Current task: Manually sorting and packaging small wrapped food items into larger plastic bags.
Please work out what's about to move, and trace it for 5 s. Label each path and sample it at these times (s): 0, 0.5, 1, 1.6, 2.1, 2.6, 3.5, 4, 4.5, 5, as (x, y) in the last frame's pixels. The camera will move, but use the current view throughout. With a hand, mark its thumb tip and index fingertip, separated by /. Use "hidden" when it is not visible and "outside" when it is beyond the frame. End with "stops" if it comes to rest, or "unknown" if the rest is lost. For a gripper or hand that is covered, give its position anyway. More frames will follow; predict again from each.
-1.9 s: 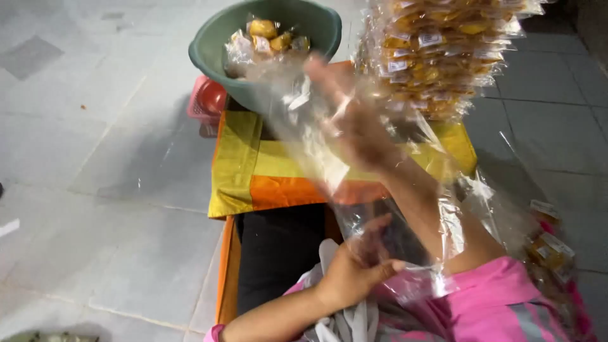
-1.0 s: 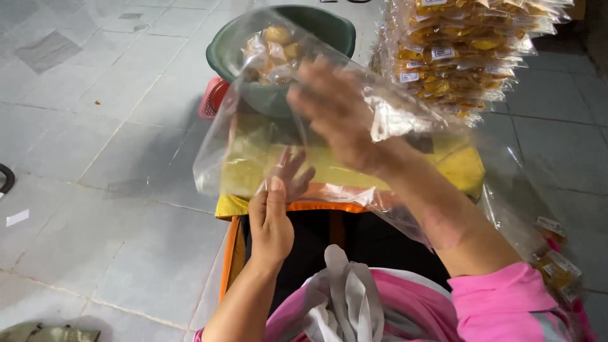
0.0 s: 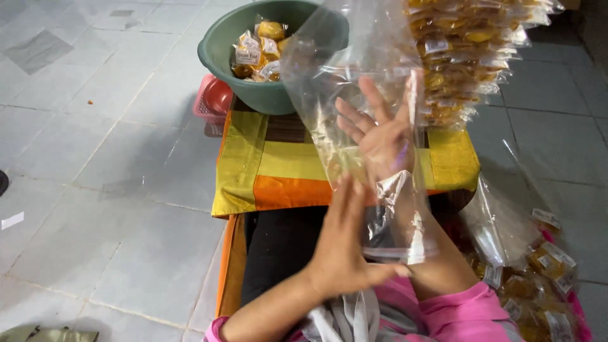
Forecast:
large clear plastic bag: (366, 128) (386, 120) (367, 147) (400, 140) (407, 156) (407, 154) (322, 115) (367, 139) (361, 152) (401, 182)
left hand: (408, 269)/(360, 184) (403, 246)/(416, 217) (422, 288)/(436, 262) (347, 249)/(300, 181) (262, 144)/(275, 120) (284, 165)/(292, 138) (164, 100)/(177, 70) (193, 155)/(216, 135) (202, 181)/(226, 170) (252, 189)/(274, 175)
right hand: (393, 135)/(407, 76) (390, 104)/(386, 67) (330, 138)/(311, 96) (333, 139)/(343, 68) (370, 117)/(399, 55) (384, 107)/(363, 54) (342, 187)/(374, 127) (408, 155)/(377, 111) (490, 155)/(426, 129) (370, 208)/(344, 168)

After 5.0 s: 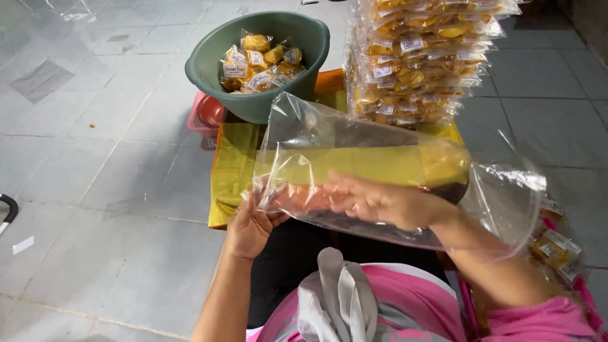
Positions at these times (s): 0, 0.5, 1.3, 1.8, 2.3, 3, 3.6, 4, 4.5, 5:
large clear plastic bag: (389, 181) (364, 185) (346, 199) (346, 186) (361, 178) (370, 181) (377, 210) (388, 197) (397, 198) (392, 217)
left hand: (245, 197)/(266, 182) (247, 196)/(266, 186) (236, 214)/(249, 207) (236, 215)/(249, 207) (242, 214)/(256, 206) (231, 192)/(245, 184) (266, 161)/(271, 162) (265, 144)/(281, 145) (268, 145)/(281, 135) (273, 136)/(287, 135)
right hand: (356, 208)/(330, 170) (411, 178)/(403, 148) (398, 205)/(377, 184) (467, 236)/(391, 184) (415, 241)/(403, 231) (433, 246)/(419, 233) (449, 260)/(431, 251) (461, 251)/(446, 237) (477, 250)/(459, 237) (534, 253)/(458, 250)

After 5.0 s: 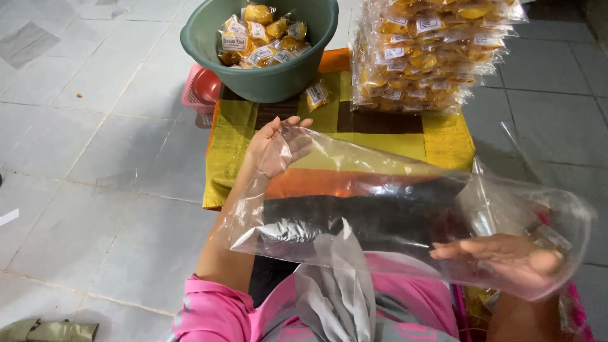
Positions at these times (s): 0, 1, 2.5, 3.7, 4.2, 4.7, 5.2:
large clear plastic bag: (399, 211) (405, 203) (394, 218) (372, 197) (364, 197) (349, 208) (340, 193)
left hand: (276, 120)/(291, 120) (307, 105)/(329, 111) (305, 116)/(335, 108) (281, 130)/(308, 122) (270, 152)/(290, 147) (257, 181)/(268, 180) (251, 184)/(265, 181)
right hand: (550, 256)/(468, 248) (333, 185)/(324, 161) (309, 149)/(324, 110) (301, 175)/(293, 148) (306, 180)/(306, 153) (320, 186)/(313, 151) (311, 183)/(311, 151)

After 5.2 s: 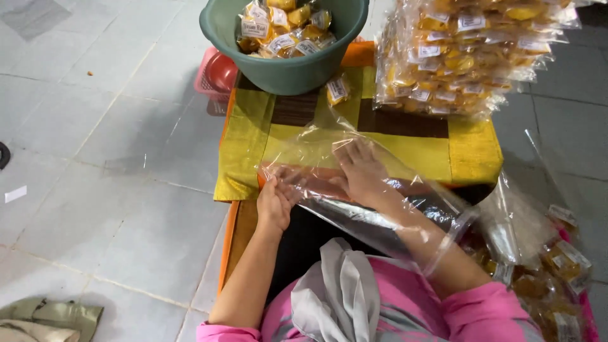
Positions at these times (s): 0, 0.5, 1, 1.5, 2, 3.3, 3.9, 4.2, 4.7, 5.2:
large clear plastic bag: (361, 190) (369, 189) (349, 170) (328, 172) (334, 169) (331, 166) (335, 169) (327, 157) (330, 154) (327, 142)
left hand: (270, 175)/(283, 173) (277, 176)/(283, 173) (227, 141)/(198, 130) (269, 103)/(265, 112) (275, 121)/(272, 109) (287, 131)/(271, 109) (293, 134)/(274, 109) stops
right hand: (332, 177)/(334, 144) (329, 179)/(331, 150) (308, 166)/(301, 152) (285, 169)/(276, 143) (362, 185)/(352, 151) (316, 158)/(308, 131) (420, 161)/(407, 150) (466, 119)/(437, 117) (414, 165)/(422, 136) (383, 125)/(371, 124)

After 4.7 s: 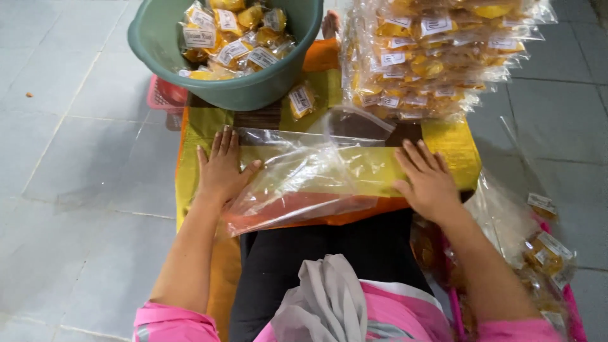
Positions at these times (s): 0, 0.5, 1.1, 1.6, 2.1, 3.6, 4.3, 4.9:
large clear plastic bag: (304, 179) (294, 175) (305, 184) (312, 188) (311, 184) (212, 170) (235, 180) (256, 189)
left hand: (259, 163)/(232, 132) (259, 165)/(232, 135) (247, 151)/(232, 131) (251, 152)/(240, 132) (255, 149)/(241, 131) (279, 208)/(278, 171) (204, 223)/(167, 174) (200, 185)/(172, 173)
right hand: (395, 183)/(401, 151) (351, 164)/(338, 160) (293, 230)/(277, 203) (240, 185)/(257, 170) (280, 184)/(273, 150) (297, 237)/(281, 212) (312, 215)/(305, 215) (342, 219)/(326, 218)

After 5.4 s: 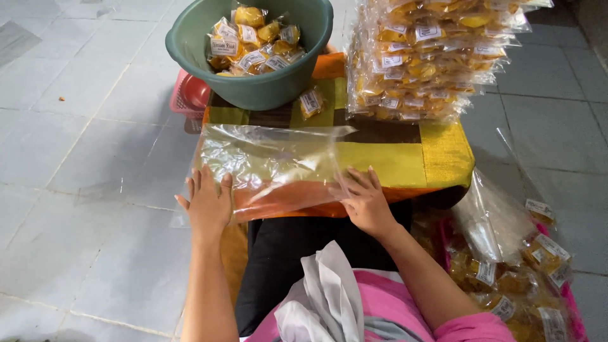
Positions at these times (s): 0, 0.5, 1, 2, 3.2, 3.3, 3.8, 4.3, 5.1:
large clear plastic bag: (266, 171) (259, 177) (266, 182) (255, 183) stops
left hand: (228, 174)/(207, 169) (251, 142)/(221, 121) (275, 160)/(249, 148) (284, 180)/(257, 163) stops
right hand: (339, 195)/(337, 197) (330, 204)/(324, 201) (328, 207)/(329, 197) (337, 202)/(330, 194) stops

